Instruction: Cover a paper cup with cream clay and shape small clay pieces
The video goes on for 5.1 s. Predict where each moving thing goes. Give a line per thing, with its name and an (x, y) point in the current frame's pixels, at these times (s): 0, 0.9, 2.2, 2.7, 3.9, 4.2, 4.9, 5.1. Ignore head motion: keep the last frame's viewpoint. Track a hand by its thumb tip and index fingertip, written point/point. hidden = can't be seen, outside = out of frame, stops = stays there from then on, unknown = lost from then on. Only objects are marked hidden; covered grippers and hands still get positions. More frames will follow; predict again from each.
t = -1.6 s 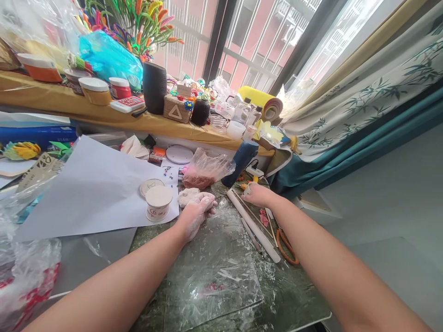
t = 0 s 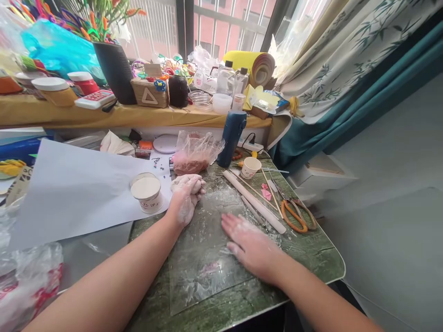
left hand: (200, 179)/(199, 179) (199, 180)/(200, 179) (197, 177)/(199, 180) (198, 178)/(200, 180) (207, 186)/(209, 184) (226, 225)/(235, 199) (200, 181)/(202, 186) (200, 180)/(202, 187)
right hand: (223, 245)/(215, 222) (220, 272)/(225, 234) (237, 172)/(245, 172) (214, 211)/(211, 208) (231, 231)/(224, 220) (217, 206)/(213, 203) (218, 232)/(216, 212) (220, 223)/(211, 210)

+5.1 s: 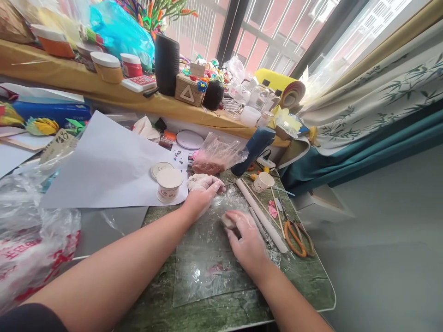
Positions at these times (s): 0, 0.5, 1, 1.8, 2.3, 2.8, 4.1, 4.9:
small cream clay piece: (228, 221) (228, 221) (230, 220) (245, 212) (213, 227) (212, 229) (249, 215) (274, 209)
right hand: (231, 226)/(226, 212) (242, 230)/(245, 213) (234, 226)/(235, 214) (248, 222)/(252, 206) (228, 238)/(229, 219) (209, 231)/(210, 218) (245, 224)/(256, 210) (266, 218)/(275, 201)

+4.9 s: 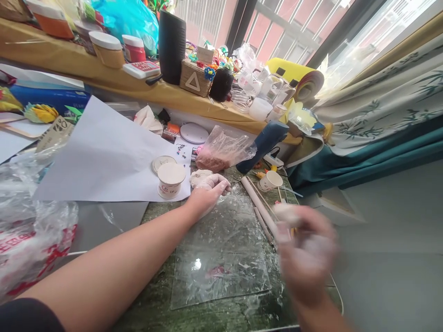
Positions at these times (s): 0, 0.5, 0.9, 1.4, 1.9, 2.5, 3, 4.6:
small cream clay piece: (286, 214) (231, 224) (232, 225) (234, 226) (298, 222) (241, 222) (232, 224) (294, 203)
right hand: (276, 224)/(287, 205) (230, 231)/(230, 217) unknown

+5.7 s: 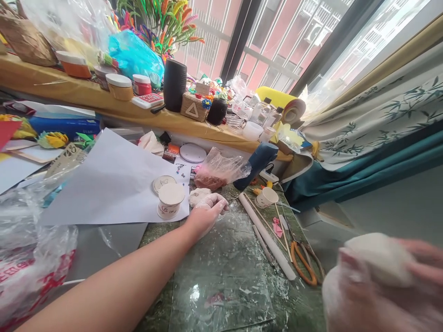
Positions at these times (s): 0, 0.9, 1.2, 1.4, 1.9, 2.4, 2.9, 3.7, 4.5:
small cream clay piece: hidden (208, 267) (277, 229) (338, 241) (232, 237) (246, 233) (250, 237) (346, 232) (240, 232)

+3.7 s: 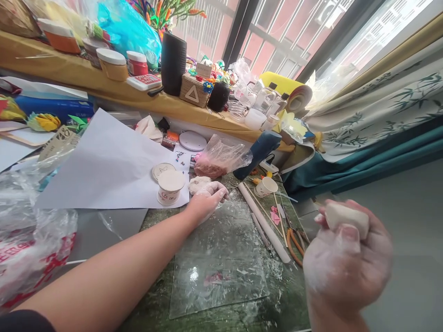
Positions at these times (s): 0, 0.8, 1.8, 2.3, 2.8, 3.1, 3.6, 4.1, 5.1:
small cream clay piece: (346, 219) (239, 219) (229, 224) (244, 217) (286, 238) (229, 231) (377, 207) (226, 223) (226, 223)
right hand: (321, 226)/(324, 207) (247, 220)/(243, 209) (225, 227)/(229, 215) (249, 209)/(239, 208) (275, 237)/(265, 222) (241, 239)/(242, 224) (354, 218)/(366, 201) (239, 243)/(241, 225) (247, 241)/(247, 223)

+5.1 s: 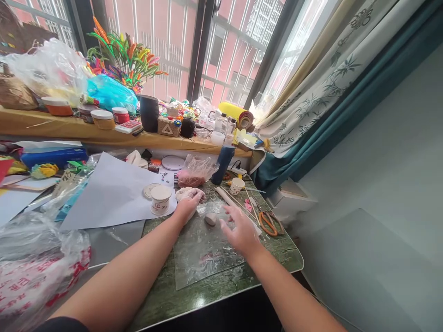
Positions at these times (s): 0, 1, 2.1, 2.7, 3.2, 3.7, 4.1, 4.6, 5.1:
small cream clay piece: (210, 219) hidden (211, 219) (268, 181) (214, 219) (251, 186) (215, 218) (268, 177) (214, 219)

